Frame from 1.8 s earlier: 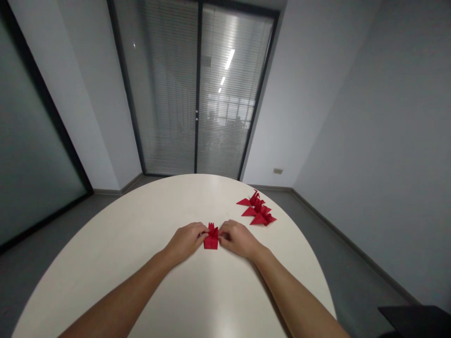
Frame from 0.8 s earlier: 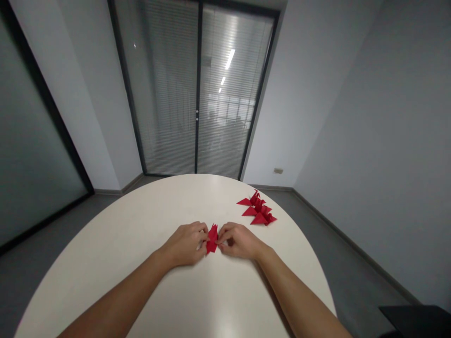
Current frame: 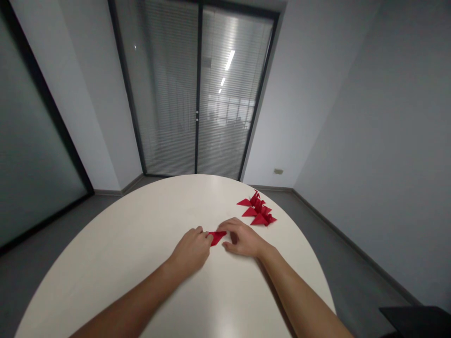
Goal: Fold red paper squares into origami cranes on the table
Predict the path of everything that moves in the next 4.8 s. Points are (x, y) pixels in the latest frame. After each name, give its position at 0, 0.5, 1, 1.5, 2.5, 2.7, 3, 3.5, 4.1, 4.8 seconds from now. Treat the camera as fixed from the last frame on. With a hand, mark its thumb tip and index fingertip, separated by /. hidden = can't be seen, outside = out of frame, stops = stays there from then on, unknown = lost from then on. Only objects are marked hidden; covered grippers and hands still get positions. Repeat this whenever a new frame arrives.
left hand: (206, 244)/(210, 246) (210, 242)/(217, 238) (211, 241)/(215, 234) (208, 237)/(213, 229) (208, 234)/(210, 236) (208, 236)/(211, 236) (207, 237)/(212, 237) (206, 240)/(215, 243) (215, 241)/(215, 241) (216, 242)/(218, 244)
right hand: (226, 244)/(217, 232) (225, 239)/(218, 229) (225, 236)/(218, 234) (224, 240)/(215, 226) (220, 233)/(221, 234) (221, 235)/(223, 236) (223, 237)/(222, 238) (228, 242)/(221, 241) (222, 246)/(223, 240) (226, 245)/(228, 246)

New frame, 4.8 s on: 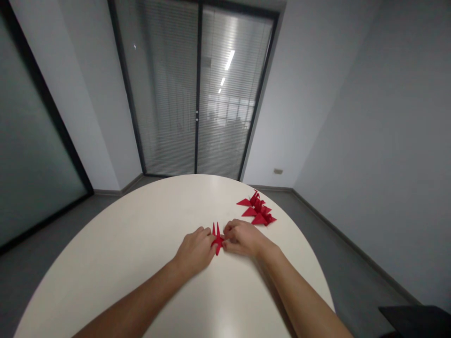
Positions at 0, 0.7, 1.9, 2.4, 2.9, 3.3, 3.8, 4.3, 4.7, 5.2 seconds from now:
red origami paper crane: (218, 241) (217, 243) (217, 228) (217, 226) (218, 227) (220, 231) (222, 232) (220, 231) (220, 228) (215, 223)
left hand: (216, 243)/(218, 244) (212, 239)/(210, 246) (213, 233)/(215, 223) (215, 236)/(216, 224) (214, 238)/(219, 225) (213, 237)/(221, 234) (212, 236)/(219, 238) (212, 237)/(219, 237) (212, 233)/(216, 236) (216, 229)/(211, 214)
right hand: (226, 245)/(228, 246) (223, 243)/(224, 245) (222, 225)/(222, 224) (218, 240)/(219, 216) (224, 232)/(220, 225) (225, 229)/(220, 228) (225, 232)/(221, 233) (223, 239)/(218, 231) (220, 241)/(222, 211) (216, 235)/(223, 206)

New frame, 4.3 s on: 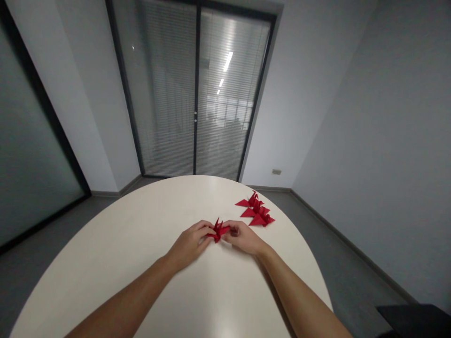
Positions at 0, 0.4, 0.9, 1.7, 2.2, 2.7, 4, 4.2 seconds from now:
red origami paper crane: (219, 231) (219, 228) (214, 223) (216, 222) (215, 223) (215, 228) (215, 237) (214, 237)
left hand: (211, 238)/(219, 238) (211, 233)/(215, 236) (215, 230)/(210, 215) (213, 230)/(205, 211) (215, 235)/(210, 223) (213, 230)/(209, 219) (211, 228)/(213, 232) (209, 227)/(211, 231)
right hand: (222, 239)/(217, 231) (220, 241)/(221, 211) (215, 235)/(222, 206) (219, 228)/(224, 205) (219, 231)/(224, 206) (220, 229)/(217, 220) (222, 231)/(221, 231) (221, 230)/(221, 233)

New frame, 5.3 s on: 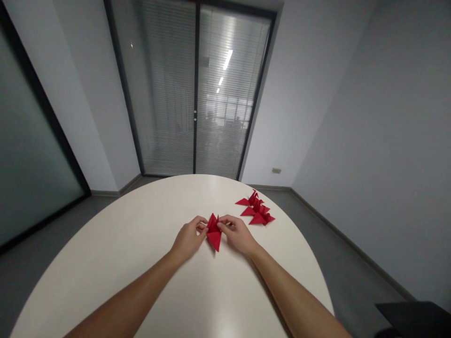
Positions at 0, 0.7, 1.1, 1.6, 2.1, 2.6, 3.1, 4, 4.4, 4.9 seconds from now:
red origami paper crane: (214, 232) (215, 230) (212, 228) (212, 225) (213, 226) (216, 229) (214, 240) (218, 245) (217, 236) (212, 238)
left hand: (207, 228)/(208, 224) (209, 233)/(209, 227) (207, 227)/(206, 223) (207, 225)/(204, 221) (208, 227)/(205, 222) (211, 232)/(209, 228) (210, 226)/(217, 219) (212, 233)/(213, 233) (210, 227)/(211, 228) (210, 227)/(210, 226)
right hand: (218, 224)/(215, 224) (223, 221)/(220, 211) (223, 221)/(224, 219) (222, 221)/(223, 220) (221, 222)/(220, 217) (223, 221)/(222, 222) (219, 228)/(217, 230) (218, 230)/(219, 231) (221, 225)/(220, 225) (217, 229)/(215, 225)

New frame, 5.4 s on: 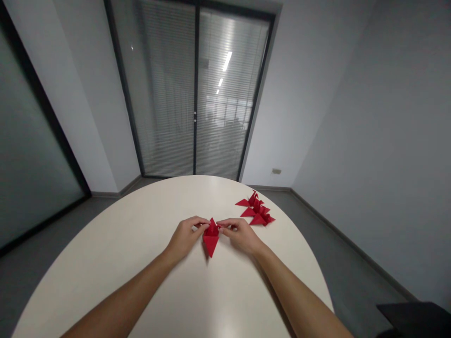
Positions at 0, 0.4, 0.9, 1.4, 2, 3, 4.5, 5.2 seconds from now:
red origami paper crane: (211, 238) (213, 232) (213, 225) (214, 220) (215, 223) (281, 237) (271, 226) (271, 226)
left hand: (208, 225)/(212, 226) (207, 222)/(208, 218) (211, 227)/(209, 223) (209, 226)/(209, 224) (206, 228)/(208, 223) (206, 235)/(209, 230) (200, 230)/(200, 217) (200, 231)/(200, 218)
right hand: (219, 229)/(215, 224) (219, 225)/(216, 223) (223, 221)/(221, 214) (216, 229)/(219, 213) (216, 229)/(218, 215) (286, 244)/(291, 238) (206, 226)/(211, 211) (204, 233)/(208, 217)

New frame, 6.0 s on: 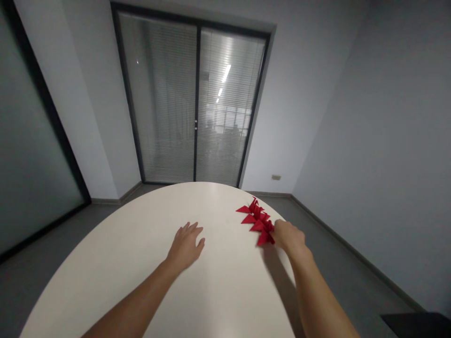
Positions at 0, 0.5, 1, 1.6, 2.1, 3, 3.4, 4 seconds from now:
red origami paper crane: (267, 235) (211, 226) (213, 226) (209, 223) (209, 227) (211, 223) (215, 221) (210, 224)
left hand: (201, 239)/(202, 229) (212, 230)/(208, 222) (211, 229)/(209, 223) (208, 226)/(206, 217) (215, 237)/(207, 214) (211, 227)/(212, 219) (210, 231)/(213, 223) (210, 228)/(199, 211)
right hand: (274, 232)/(277, 233) (216, 235)/(212, 231) (218, 229)/(215, 226) (217, 230)/(211, 225) (216, 229)/(218, 229) (216, 225)/(216, 223) (220, 227)/(219, 223) (218, 224)/(220, 225)

